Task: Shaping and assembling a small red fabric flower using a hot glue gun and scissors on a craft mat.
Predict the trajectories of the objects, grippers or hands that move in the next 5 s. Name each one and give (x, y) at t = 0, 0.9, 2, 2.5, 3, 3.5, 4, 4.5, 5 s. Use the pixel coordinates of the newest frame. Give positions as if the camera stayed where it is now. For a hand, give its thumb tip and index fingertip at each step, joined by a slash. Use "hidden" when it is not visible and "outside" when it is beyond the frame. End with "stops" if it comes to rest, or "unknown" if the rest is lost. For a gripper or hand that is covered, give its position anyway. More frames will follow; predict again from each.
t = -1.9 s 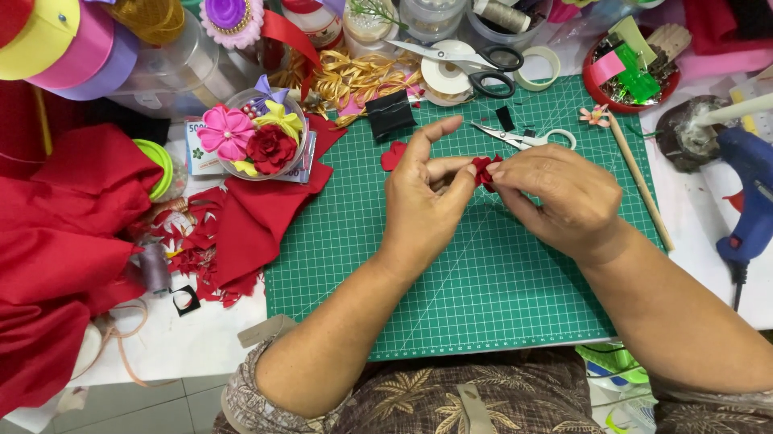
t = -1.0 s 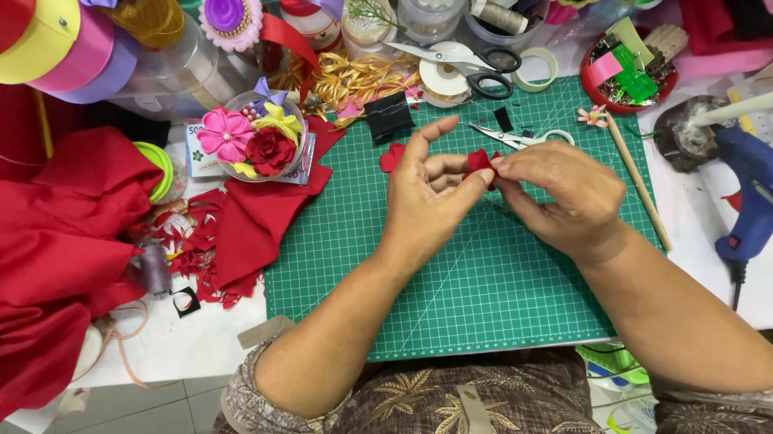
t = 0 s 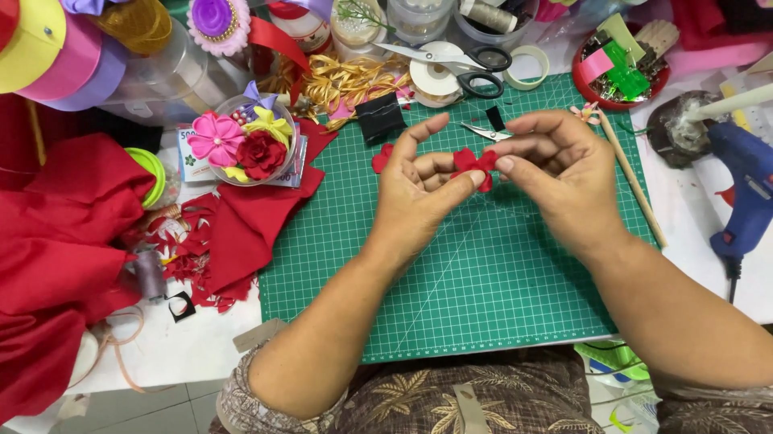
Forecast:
small red fabric flower: (476, 166) (481, 170) (482, 176) (475, 178) (472, 180) (484, 176) (489, 170) (493, 176) (492, 178)
left hand: (482, 178)/(447, 120) (488, 175)/(476, 152) (486, 176)/(479, 161) (480, 179)/(463, 154) (478, 187)/(462, 144) (472, 170)/(455, 132) (460, 172)/(450, 135) (483, 181)/(463, 135) (487, 183)/(463, 128)
right hand: (496, 162)/(507, 127) (503, 164)/(505, 139) (479, 182)/(485, 139) (482, 184)/(476, 148) (477, 189)/(462, 156) (484, 178)/(478, 145) (493, 168)/(500, 132) (490, 181)/(504, 136) (485, 176)/(493, 140)

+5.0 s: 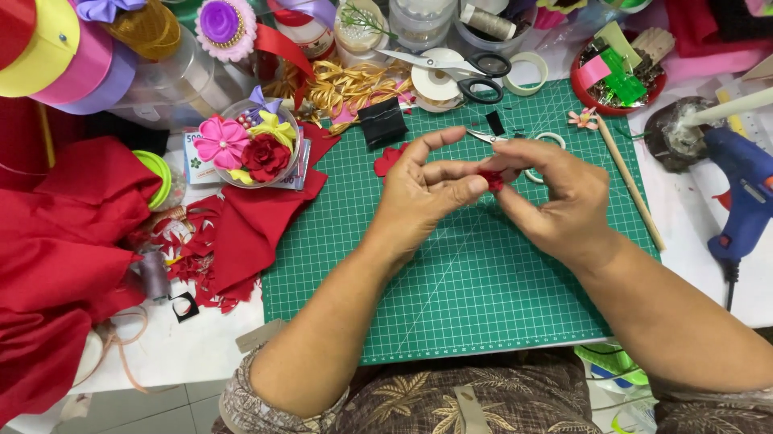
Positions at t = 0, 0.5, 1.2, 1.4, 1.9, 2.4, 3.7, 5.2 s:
small red fabric flower: (492, 181) (486, 176) (485, 184) (483, 183) (485, 179) (481, 178) (479, 180) (472, 166)
left hand: (486, 186)/(463, 132) (485, 187)/(462, 129) (493, 193)/(465, 129) (494, 192)/(465, 127) (489, 188)/(459, 131) (487, 187)/(452, 128) (490, 187)/(453, 128) (472, 170)/(446, 128)
right hand: (484, 179)/(492, 144) (511, 162)/(505, 131) (490, 178)/(497, 138) (490, 181)/(497, 138) (497, 178)/(502, 140) (497, 178)/(497, 137) (510, 165)/(494, 138) (496, 174)/(478, 153)

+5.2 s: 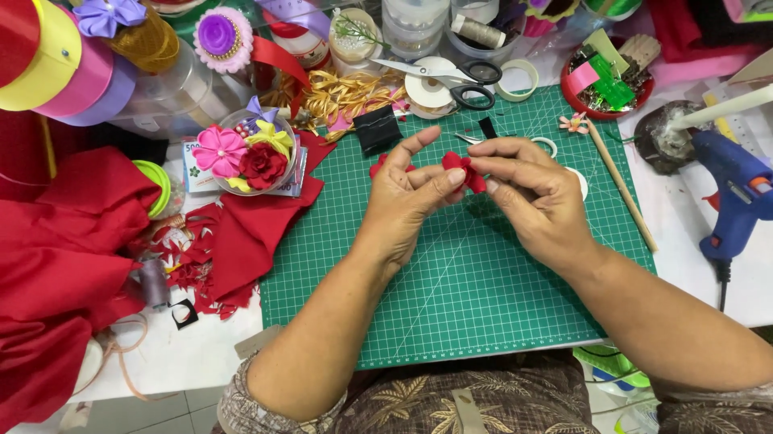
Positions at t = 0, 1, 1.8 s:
right hand: (487, 179)/(469, 159) (490, 178)/(468, 158) (516, 159)/(490, 157)

